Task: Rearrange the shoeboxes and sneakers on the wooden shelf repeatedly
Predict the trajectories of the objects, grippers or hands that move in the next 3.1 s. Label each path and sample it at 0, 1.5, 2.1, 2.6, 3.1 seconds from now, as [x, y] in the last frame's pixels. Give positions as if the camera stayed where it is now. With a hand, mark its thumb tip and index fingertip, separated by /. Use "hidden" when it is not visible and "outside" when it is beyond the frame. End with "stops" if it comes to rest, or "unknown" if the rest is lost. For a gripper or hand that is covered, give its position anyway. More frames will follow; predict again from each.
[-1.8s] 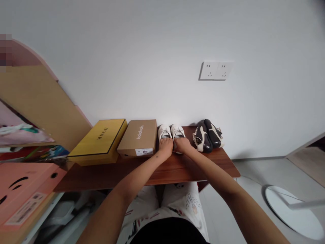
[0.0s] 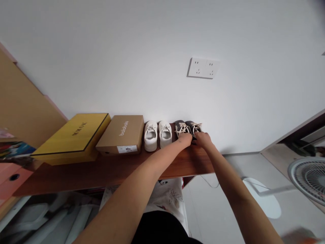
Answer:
left hand: [188, 143]/[190, 139] [56, 150]/[46, 151] [85, 165]/[83, 163] [151, 150]/[150, 140] [149, 143]/[149, 140]
right hand: [194, 142]/[196, 137] [120, 142]/[137, 143] [115, 157]/[114, 150] [161, 141]/[168, 137] unknown

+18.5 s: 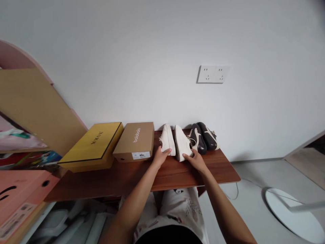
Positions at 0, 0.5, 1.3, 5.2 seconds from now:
white sneaker: [168, 140] [164, 137] [162, 139] [160, 144]
left hand: [171, 149]/[166, 146] [170, 152]/[168, 146] [168, 155]/[168, 148] [82, 159]/[78, 162]
right hand: [183, 155]/[187, 151] [180, 154]/[183, 150] [175, 153]/[175, 148] [142, 147]/[143, 152]

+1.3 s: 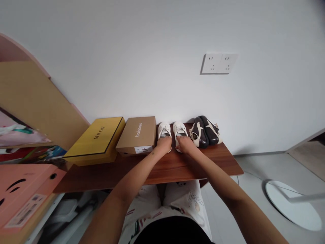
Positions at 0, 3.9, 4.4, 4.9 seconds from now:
left hand: [170, 149]/[171, 142] [85, 154]/[82, 156] [97, 168]/[100, 168] [117, 164]/[108, 155]
right hand: [177, 147]/[178, 142] [144, 142]/[146, 146] [128, 155]/[126, 148] [143, 163]/[146, 151]

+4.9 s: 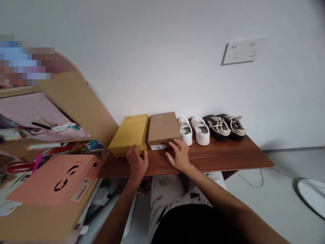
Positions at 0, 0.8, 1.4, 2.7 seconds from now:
white sneaker: [201, 130] [207, 132] stops
black and cream sneaker: [234, 127] [234, 127] [242, 121] [226, 125]
right hand: [169, 153]/[170, 142] [221, 142]/[225, 141] [248, 129]/[250, 129] unknown

